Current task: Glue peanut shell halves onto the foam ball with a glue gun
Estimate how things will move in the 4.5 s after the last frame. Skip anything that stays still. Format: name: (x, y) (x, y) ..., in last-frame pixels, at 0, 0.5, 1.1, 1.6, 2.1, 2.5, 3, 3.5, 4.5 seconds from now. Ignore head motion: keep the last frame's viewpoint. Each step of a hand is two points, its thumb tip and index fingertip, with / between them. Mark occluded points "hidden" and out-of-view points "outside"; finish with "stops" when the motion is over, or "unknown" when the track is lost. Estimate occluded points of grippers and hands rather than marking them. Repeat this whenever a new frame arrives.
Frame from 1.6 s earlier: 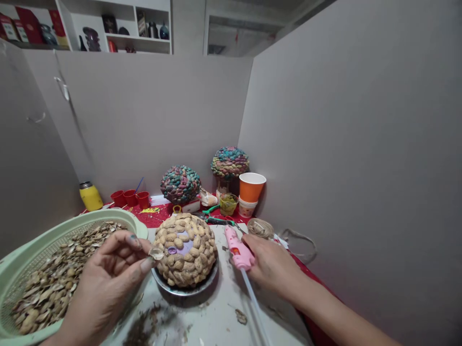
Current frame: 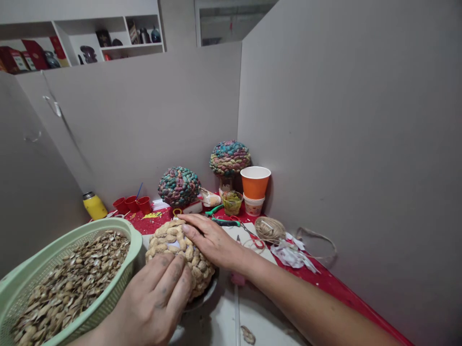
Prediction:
left hand: (170, 292)/(190, 274) (173, 285)/(186, 279) (177, 269)/(183, 272) (176, 270)/(183, 274) (173, 267)/(183, 269) (173, 265)/(182, 270) (169, 267)/(178, 262) (155, 276)/(161, 261) (168, 264)/(163, 233)
right hand: (183, 226)/(176, 217) (183, 228)/(177, 217) (182, 229)/(177, 218) (183, 229)/(177, 219) (184, 229)/(178, 219) (185, 229)/(178, 219) (183, 244)/(179, 218) (186, 261)/(179, 220) (185, 262)/(181, 221)

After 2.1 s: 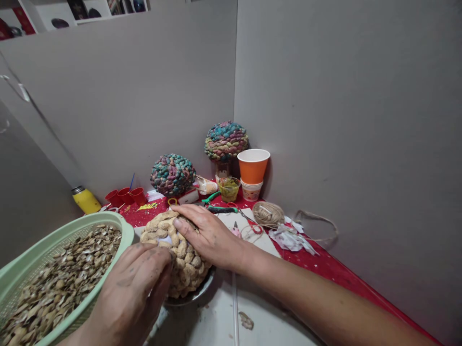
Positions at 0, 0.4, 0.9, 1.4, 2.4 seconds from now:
left hand: (163, 264)/(174, 265) (163, 262)/(173, 267) (159, 264)/(167, 259) (143, 275)/(147, 261) (160, 259)/(152, 227)
right hand: (175, 221)/(169, 210) (176, 221)/(169, 210) (173, 238)/(170, 210) (178, 255)/(171, 212) (178, 257)/(172, 212)

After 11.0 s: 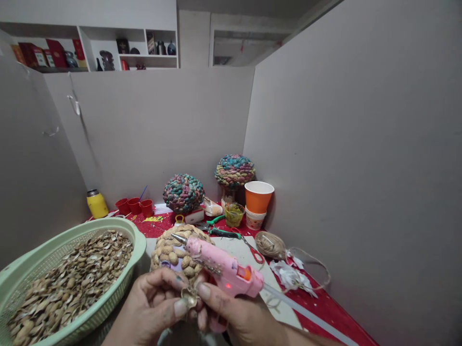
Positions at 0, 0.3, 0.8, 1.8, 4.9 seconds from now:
pink hot glue gun: (222, 270) (222, 272) (220, 277) (231, 279) hidden
peanut shell half: (190, 298) (188, 297) (187, 296) (170, 277) (186, 287)
left hand: (187, 303)/(184, 295) (187, 304)/(179, 297) (185, 303)/(179, 296) (166, 277)/(169, 269) (184, 289)/(183, 282)
right hand: (200, 283)/(197, 317) (197, 290)/(198, 311) (196, 294)/(200, 331) (203, 294)/(209, 315) unknown

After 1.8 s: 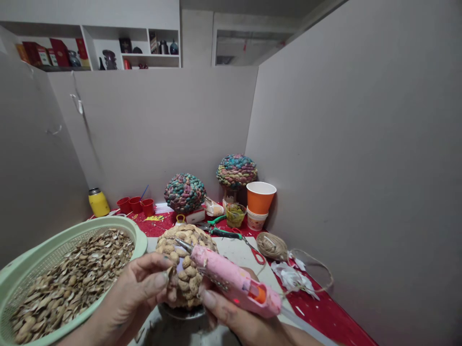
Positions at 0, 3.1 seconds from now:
peanut shell half: (171, 276) (187, 286)
left hand: (167, 276)/(170, 268) (186, 289)/(185, 281)

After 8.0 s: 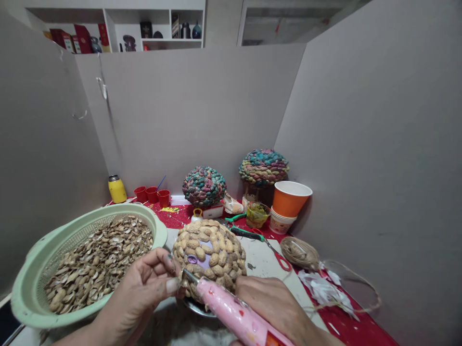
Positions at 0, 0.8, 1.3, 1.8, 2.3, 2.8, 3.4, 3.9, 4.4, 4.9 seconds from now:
pink hot glue gun: (240, 315) (242, 318) (241, 320) (242, 321) (239, 327) (239, 326) (288, 309) (276, 285) (261, 293) (284, 308)
peanut shell half: (180, 276) (178, 275) (178, 271) (178, 273) (178, 271) (179, 267) (172, 266) (176, 276) (180, 278) hidden
left hand: (182, 280)/(174, 274) (178, 277)/(173, 267) (176, 277)/(172, 265) (180, 277)/(173, 269) (180, 275)/(173, 268) (179, 273)/(170, 267) (170, 267)/(162, 254) (178, 283)/(160, 272) (169, 289)/(177, 289) (186, 283)/(206, 277)
right hand: outside/(248, 332) (234, 345)/(249, 329) (231, 344)/(252, 330) (232, 345)/(253, 332) outside/(256, 336) outside/(251, 337) (250, 306)/(272, 314) (284, 298)/(283, 291) (278, 300)/(273, 283) (218, 226)/(206, 213)

